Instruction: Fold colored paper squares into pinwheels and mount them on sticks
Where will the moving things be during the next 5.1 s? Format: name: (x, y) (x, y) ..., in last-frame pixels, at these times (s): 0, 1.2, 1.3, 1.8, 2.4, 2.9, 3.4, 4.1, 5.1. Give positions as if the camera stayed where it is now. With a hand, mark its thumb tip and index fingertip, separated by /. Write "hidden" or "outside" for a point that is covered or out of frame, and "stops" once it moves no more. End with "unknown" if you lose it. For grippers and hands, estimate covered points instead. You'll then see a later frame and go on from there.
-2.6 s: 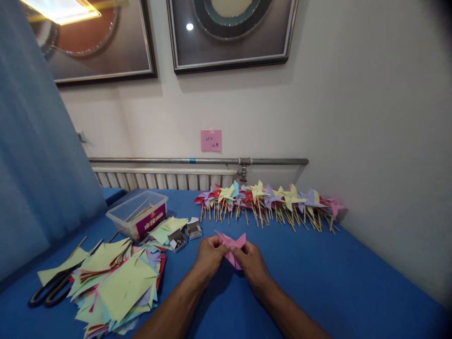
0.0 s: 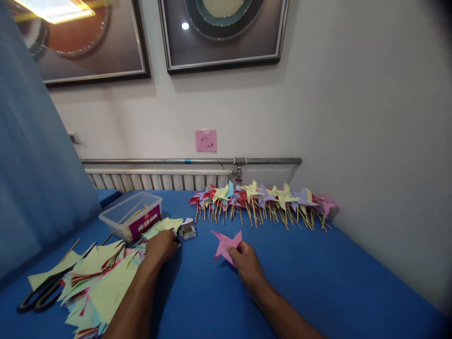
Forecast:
small metal thumbtack: hidden hidden hidden hidden (213, 241) (225, 249) (224, 249) (223, 249) (228, 243)

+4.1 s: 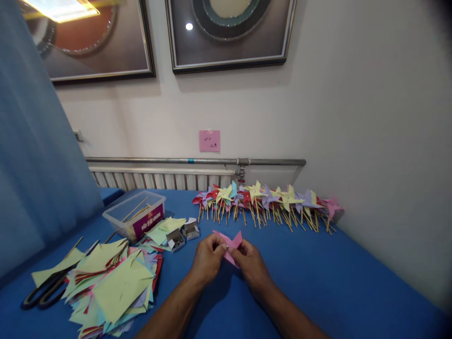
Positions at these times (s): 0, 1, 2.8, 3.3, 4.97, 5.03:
pink paper pinwheel: (230, 246) (232, 244) (227, 255) (232, 246) (229, 250) (228, 250)
left hand: (226, 244)/(224, 250) (226, 239)/(220, 230) (220, 247)/(230, 247) (218, 237)/(217, 246) (138, 199)/(137, 205) (138, 200)/(137, 206)

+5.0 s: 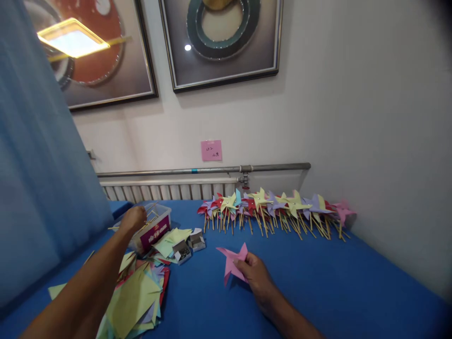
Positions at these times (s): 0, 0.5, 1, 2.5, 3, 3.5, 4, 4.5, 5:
pink paper pinwheel: (234, 262) (233, 261) (235, 257) (241, 254) stops
thin wooden stick: (148, 216) (147, 196) (169, 203) (226, 265) (226, 264) (226, 264) (229, 264) stops
left hand: (145, 212)/(144, 219) (145, 202)/(144, 205) (180, 214)/(184, 210) (228, 264)/(227, 275) stops
right hand: (231, 257)/(230, 257) (231, 256)/(230, 256) (233, 255)/(232, 255) (238, 251)/(238, 248) stops

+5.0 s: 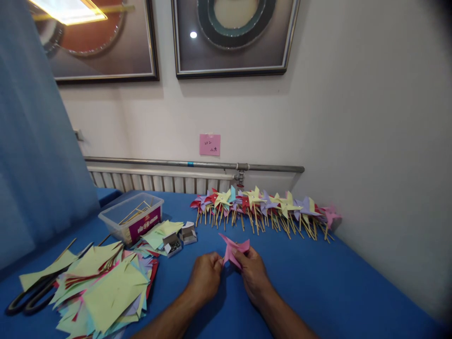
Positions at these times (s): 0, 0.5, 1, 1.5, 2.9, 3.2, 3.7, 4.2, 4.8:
pink paper pinwheel: (234, 250) (234, 251) (234, 250) (234, 251) (237, 248) (229, 239) (218, 226) (213, 225) (216, 222)
small metal thumbtack: hidden hidden hidden hidden hidden (229, 239) (218, 225) (213, 224) (216, 222)
thin wooden stick: (221, 261) (222, 261) (222, 262) (223, 263) (225, 264) (220, 257) (215, 259) (215, 254) (217, 247)
left hand: (220, 259)/(220, 271) (221, 260)/(220, 272) (221, 260)/(220, 272) (221, 260)/(221, 272) (220, 266)/(221, 272) (216, 259)/(216, 265) (217, 250)/(214, 257) (217, 248)/(214, 256) (220, 252)/(216, 260)
right hand: (230, 247)/(231, 244) (230, 247)/(231, 243) (231, 246)/(233, 245) (232, 247)/(234, 245) (237, 245)/(243, 239) (238, 239)/(243, 236) (217, 266)/(217, 273) (218, 269)/(218, 275) (219, 262)/(220, 271)

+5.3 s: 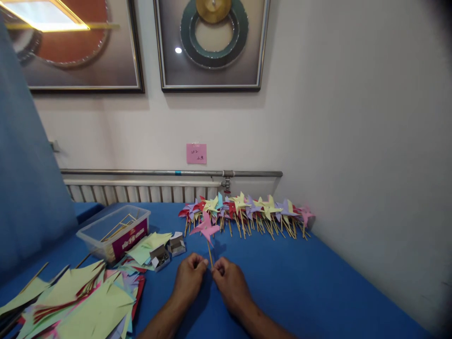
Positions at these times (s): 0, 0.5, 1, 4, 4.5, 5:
pink paper pinwheel: (206, 227) (294, 210) (287, 208) stops
thin wooden stick: (210, 256) (294, 227) (292, 226) hidden hidden hidden
pale yellow paper square: hidden hidden hidden (101, 306) (99, 306) (123, 266)
left hand: (208, 259)/(204, 267) (209, 267)/(207, 275) (211, 269)/(207, 277) (100, 329)/(107, 315) (97, 325)/(103, 329) (118, 260)/(123, 260)
right hand: (214, 268)/(213, 274) (296, 232)/(292, 238) (290, 232)/(288, 237) unknown

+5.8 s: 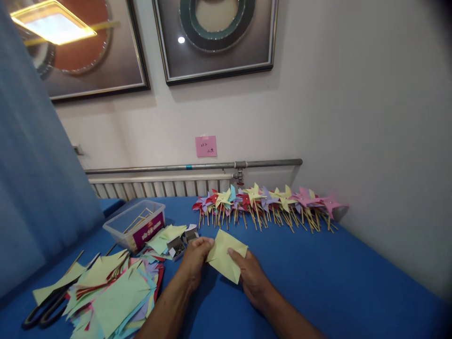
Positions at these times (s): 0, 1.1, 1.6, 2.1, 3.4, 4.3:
left hand: (217, 239)/(215, 245) (216, 249)/(223, 251) (216, 251)/(226, 254) (220, 249)/(223, 251) (224, 253)/(218, 250) (224, 247)/(220, 254)

